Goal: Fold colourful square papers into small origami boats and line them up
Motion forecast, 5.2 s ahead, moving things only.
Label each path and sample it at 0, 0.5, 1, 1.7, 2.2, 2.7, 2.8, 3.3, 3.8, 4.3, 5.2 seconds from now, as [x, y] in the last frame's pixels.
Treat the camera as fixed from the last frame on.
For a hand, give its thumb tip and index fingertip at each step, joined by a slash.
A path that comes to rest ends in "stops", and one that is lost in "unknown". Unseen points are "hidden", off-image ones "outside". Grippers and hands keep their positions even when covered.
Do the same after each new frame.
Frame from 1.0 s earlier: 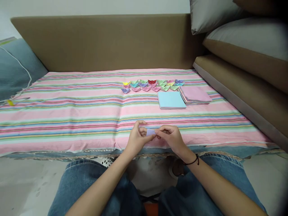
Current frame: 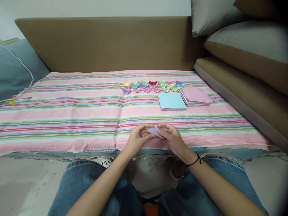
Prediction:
lavender origami paper boat: [155, 131] [151, 127] [154, 130] [153, 126] [154, 129] [153, 135] [153, 135] [155, 133] [153, 130] [151, 130] [152, 132]
left hand: [157, 136]/[153, 127] [152, 129]/[149, 124] [152, 131]/[155, 125] [154, 132]/[153, 129] [154, 132]/[148, 126] [155, 134]/[149, 128] [155, 134]/[149, 127] [155, 133]/[153, 131] [150, 130]/[152, 130] [150, 131]/[151, 130] [144, 133]/[149, 133]
right hand: [158, 129]/[158, 129] [154, 132]/[152, 127] [157, 130]/[154, 124] [157, 131]/[155, 128] [154, 136]/[156, 128] [150, 141]/[156, 131] [151, 141]/[157, 131] [151, 137]/[155, 130] [156, 130]/[153, 129] [155, 130]/[152, 130] [160, 131]/[155, 131]

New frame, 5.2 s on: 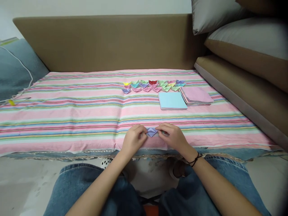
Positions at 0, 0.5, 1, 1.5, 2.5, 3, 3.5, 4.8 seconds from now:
left hand: [144, 134]/[149, 134] [151, 137]/[150, 135] [151, 135]/[150, 134] [150, 135]/[152, 135] [150, 135]/[150, 130] [149, 135]/[149, 133] [148, 136]/[149, 134] [148, 134]/[148, 128]
right hand: [160, 131]/[155, 131] [157, 134]/[155, 135] [157, 135]/[154, 133] [156, 134]/[154, 136] [155, 135]/[152, 135] [155, 131]/[153, 135] stops

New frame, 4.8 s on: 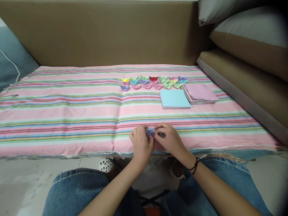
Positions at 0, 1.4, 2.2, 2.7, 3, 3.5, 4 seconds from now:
lavender origami paper boat: [151, 132] [155, 135] [155, 132] [154, 134] [155, 135] [157, 129] [157, 131]
left hand: [149, 136]/[150, 129] [154, 135]/[156, 136] [154, 135]/[156, 137] [154, 134]/[153, 136] [156, 134]/[154, 137] [160, 133]/[150, 122] [160, 135]/[149, 124]
right hand: [156, 133]/[155, 137] [158, 140]/[154, 131] [155, 137]/[153, 133] [155, 136]/[154, 134] [157, 136]/[157, 134] [159, 130]/[159, 128] [159, 132]/[162, 131]

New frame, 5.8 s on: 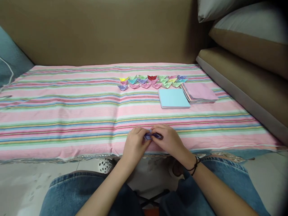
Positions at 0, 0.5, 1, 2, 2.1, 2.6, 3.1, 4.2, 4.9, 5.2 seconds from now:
lavender origami paper boat: [152, 136] [150, 136] [151, 135] [153, 134] [153, 134] [152, 134] [149, 135] [147, 128] [116, 91] [116, 93]
left hand: [149, 139]/[150, 134] [144, 139]/[147, 131] [143, 136]/[146, 133] [152, 136]/[153, 133] [151, 136]/[153, 133] [149, 136]/[151, 133] [152, 139]/[151, 126] [153, 132]/[145, 119] [158, 139]/[159, 128] [158, 141]/[159, 130]
right hand: [153, 136]/[150, 136] [151, 134]/[149, 136] [149, 135]/[147, 136] [160, 134]/[155, 134] [160, 134]/[154, 134] [156, 136]/[152, 132] [153, 132]/[152, 135] [153, 125]/[155, 127] [121, 91]/[120, 93] [120, 92]/[120, 94]

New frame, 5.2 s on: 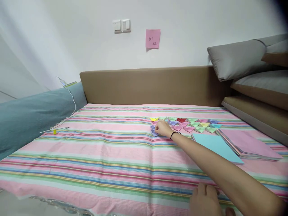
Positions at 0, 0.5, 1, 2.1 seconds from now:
lavender origami paper boat: [155, 133] [154, 133] [153, 133] [179, 151]

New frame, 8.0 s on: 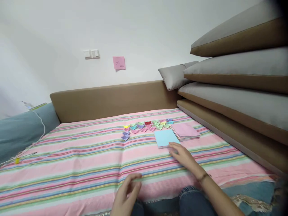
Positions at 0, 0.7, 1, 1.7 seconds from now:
left hand: [145, 174]/[145, 170] [148, 158]/[148, 156] [149, 159]/[150, 157] [149, 160]/[150, 158]
right hand: [171, 152]/[168, 147] [170, 146]/[167, 141] [172, 145]/[167, 141] [173, 145]/[167, 141]

